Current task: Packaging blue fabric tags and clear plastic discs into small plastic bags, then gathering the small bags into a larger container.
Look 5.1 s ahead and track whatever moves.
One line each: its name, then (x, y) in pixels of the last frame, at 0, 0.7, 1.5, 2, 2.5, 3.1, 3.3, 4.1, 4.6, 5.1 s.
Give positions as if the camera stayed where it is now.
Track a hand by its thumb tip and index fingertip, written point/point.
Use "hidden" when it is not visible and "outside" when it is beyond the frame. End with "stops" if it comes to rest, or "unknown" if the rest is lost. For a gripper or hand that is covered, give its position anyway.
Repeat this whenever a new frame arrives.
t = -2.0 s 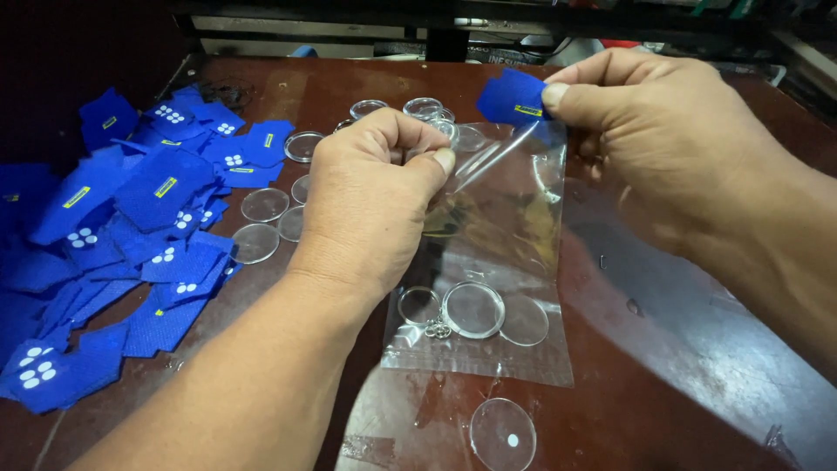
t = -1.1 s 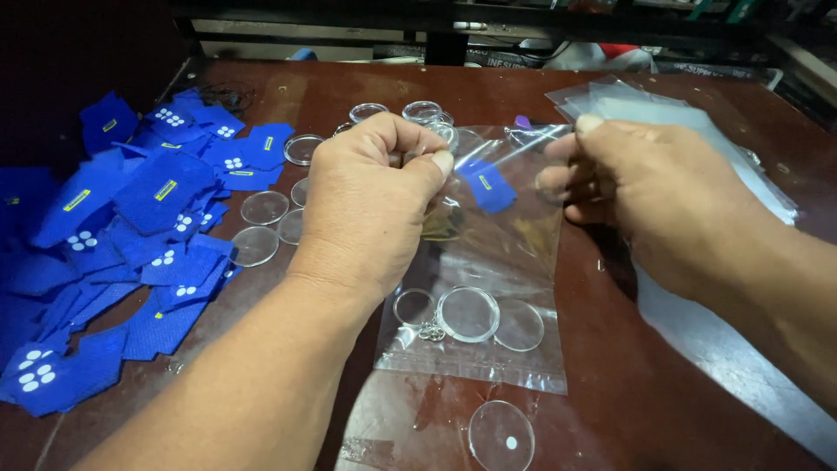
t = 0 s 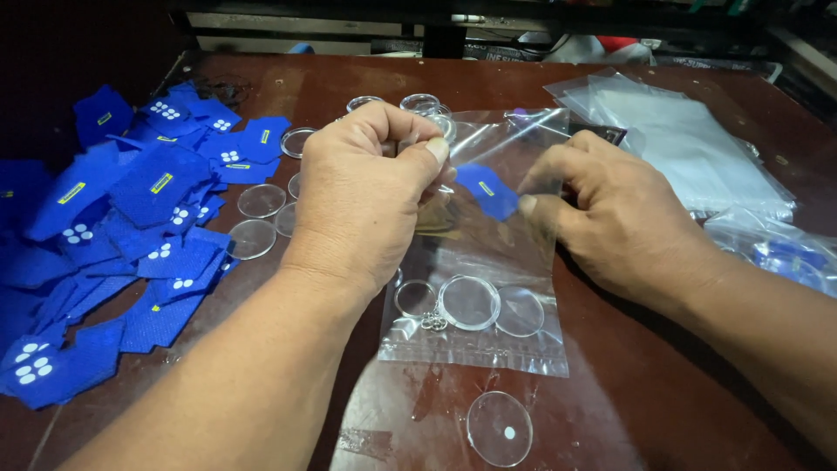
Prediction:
blue fabric tag with yellow label: (487, 190) (499, 199) (523, 197) (525, 195) (548, 165) (557, 22) (527, 57) (511, 112) (502, 112) (506, 82)
right hand: (523, 203)/(525, 207) (513, 216)/(515, 210) (535, 179)/(519, 187) (542, 191)/(531, 185) (563, 170)/(557, 159) (558, 48)/(576, 33) (533, 77)/(543, 90) (520, 119)/(532, 129) (514, 129)/(520, 130) (517, 99)/(520, 103)

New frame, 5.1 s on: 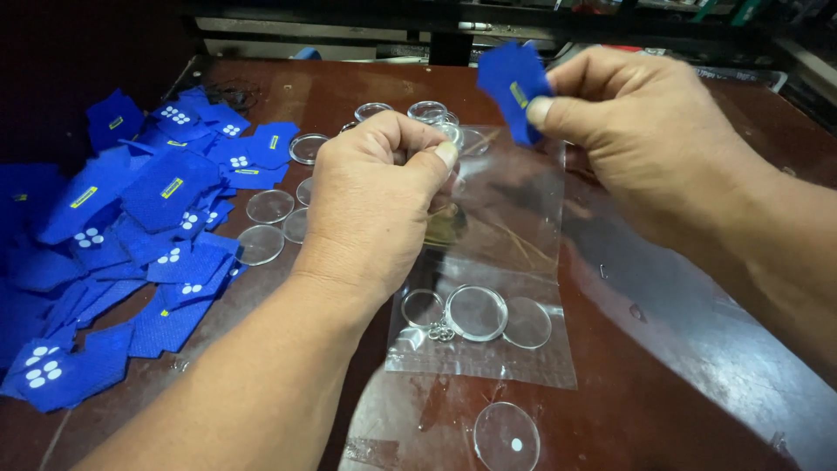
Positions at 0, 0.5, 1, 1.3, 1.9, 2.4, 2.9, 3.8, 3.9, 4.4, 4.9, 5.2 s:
blue fabric tag with yellow label: (515, 92) (505, 140) (493, 147) (495, 142) (449, 289) (457, 275) (457, 271) (448, 290) (453, 282) (470, 265) (483, 224) (519, 209)
right hand: (525, 108)/(529, 112) (548, 137)/(536, 120) (584, 143)/(556, 151) (589, 118)/(551, 124) (588, 111)/(603, 107) (500, 291)/(489, 270) (489, 261)/(475, 265) (478, 283)/(460, 273) (482, 269)/(471, 271) (504, 275)/(472, 244) (513, 261)/(482, 222) (518, 235)/(495, 237)

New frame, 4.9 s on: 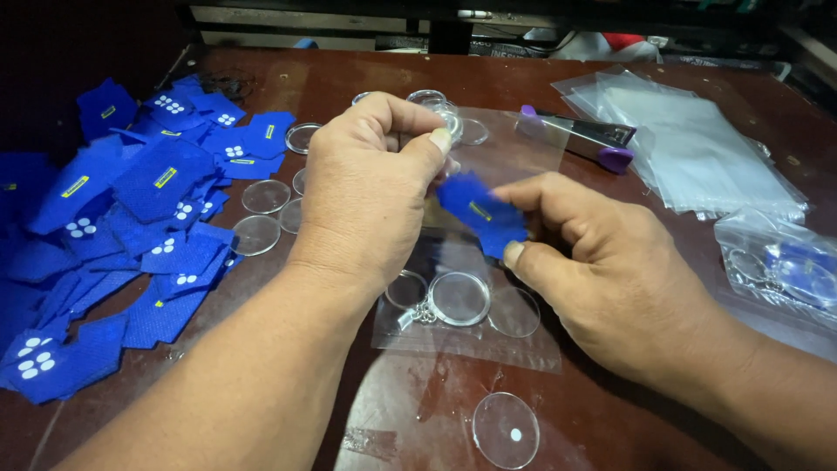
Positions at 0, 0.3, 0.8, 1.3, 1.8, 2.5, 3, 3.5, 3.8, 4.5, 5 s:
blue fabric tag with yellow label: (481, 213) (517, 197) (606, 2) (505, 45) (509, 60) (500, 68) (491, 78) (499, 89) (504, 67) (506, 72) (504, 91)
left hand: (444, 135)/(448, 134) (447, 130)/(448, 141) (445, 132)/(442, 132) (446, 126)/(442, 152) (445, 127)/(441, 151) (445, 131)/(444, 146) stops
right hand: (511, 251)/(480, 212) (517, 224)/(492, 225) (593, 8)/(615, 19) (524, 60)/(533, 85) (532, 76)/(544, 105) (522, 89)/(530, 111) (512, 100)/(514, 120) (513, 115)/(519, 145) (510, 100)/(510, 117) (513, 97)/(514, 120) (507, 123)/(518, 146)

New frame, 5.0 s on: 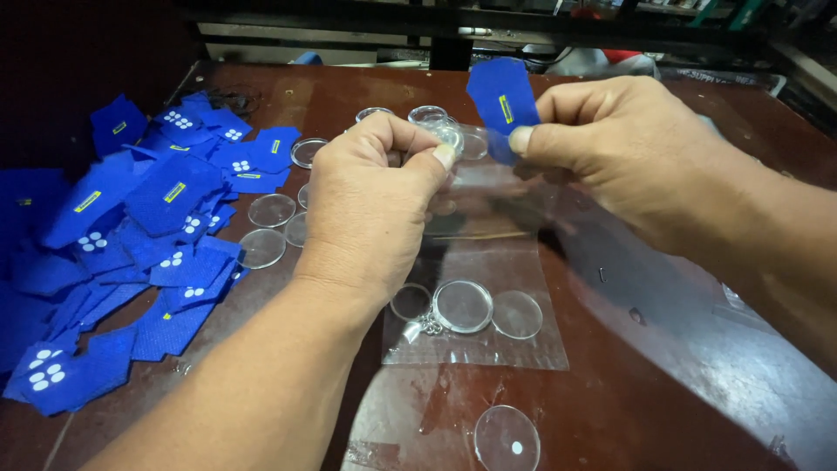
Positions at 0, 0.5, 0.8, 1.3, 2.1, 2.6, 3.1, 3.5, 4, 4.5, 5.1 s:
blue fabric tag with yellow label: (504, 110) (538, 55) (530, 71) (503, 124) (512, 102) (528, 78) (533, 64) (513, 101) (512, 101) (532, 71) (513, 121)
right hand: (507, 140)/(517, 163) (535, 84)/(533, 112) (528, 98)/(532, 113) (512, 142)/(516, 161) (518, 119)/(515, 143) (530, 104)/(546, 126) (534, 87)/(536, 113) (522, 124)/(535, 156) (516, 123)/(524, 146) (531, 89)/(537, 118) (524, 138)/(535, 166)

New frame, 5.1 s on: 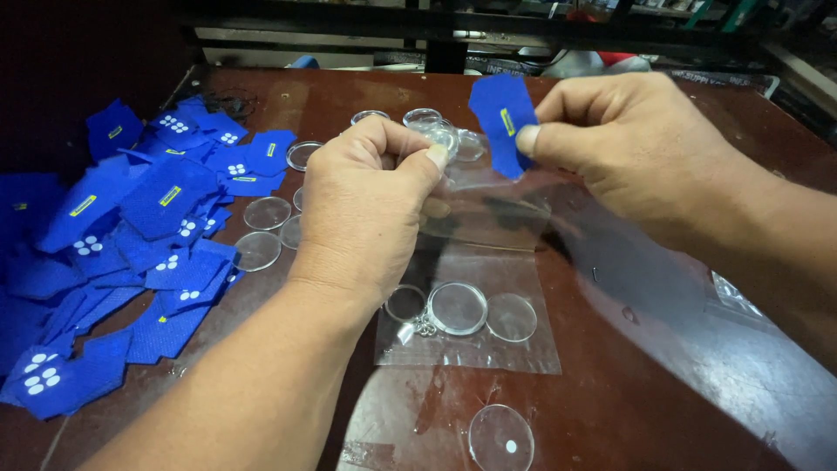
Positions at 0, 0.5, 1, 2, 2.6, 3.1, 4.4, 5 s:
clear plastic bag with discs and keyring: (467, 254) (468, 248) (467, 247) (467, 241) (493, 198) (501, 198) (496, 225) (484, 209)
blue fabric tag with yellow label: (505, 123) (509, 102) (500, 101) (492, 108) (501, 69) (520, 70) (504, 151) (490, 116)
left hand: (441, 150)/(436, 164) (439, 144)/(438, 164) (439, 146)/(440, 166) (437, 145)/(433, 143) (453, 111)/(454, 117) (393, 73)/(405, 85) (443, 169)/(446, 181) (431, 152)/(437, 152)
right hand: (516, 140)/(527, 167) (528, 123)/(540, 154) (512, 117)/(517, 151) (519, 154)/(521, 159) (558, 97)/(570, 100) (583, 93)/(590, 102) (545, 165)/(543, 95) (594, 140)/(594, 99)

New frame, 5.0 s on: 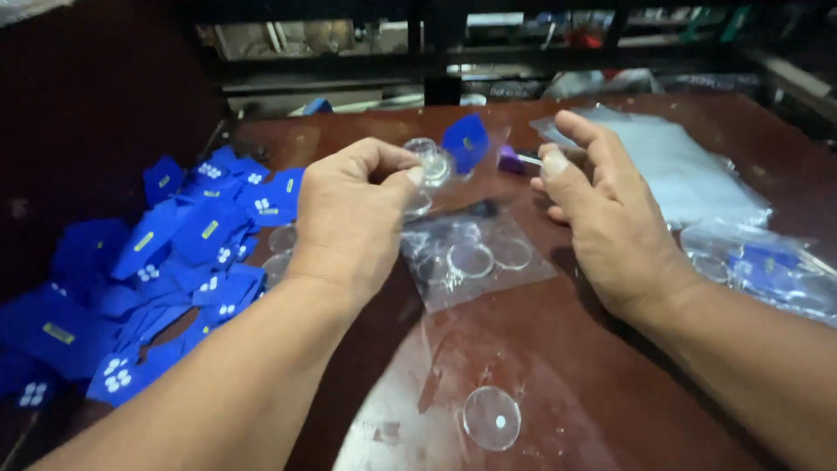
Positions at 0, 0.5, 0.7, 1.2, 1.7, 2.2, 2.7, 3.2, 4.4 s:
clear plastic bag with discs and keyring: (468, 220) (468, 236) (466, 238) (474, 239) (479, 210) (481, 172) (460, 141) (471, 156) (491, 165)
blue fabric tag with yellow label: (466, 143) (482, 178) (473, 202) (480, 198) (490, 151) (499, 100) (490, 60) (509, 93) (526, 117)
left hand: (419, 175)/(424, 175) (426, 198)/(432, 193) (424, 197)/(428, 196) (423, 197)/(428, 203) (424, 155)/(433, 161) (431, 89)/(433, 103) (432, 66)/(438, 63) (442, 115)/(434, 93) (474, 184)/(466, 224)
right hand: (551, 155)/(556, 120) (491, 236)/(485, 140) (494, 234)/(483, 152) (506, 221)/(514, 130) (526, 168)/(521, 141) (520, 185)/(510, 156) (590, 162)/(541, 181) (600, 160)/(545, 173) (516, 52)/(514, 103)

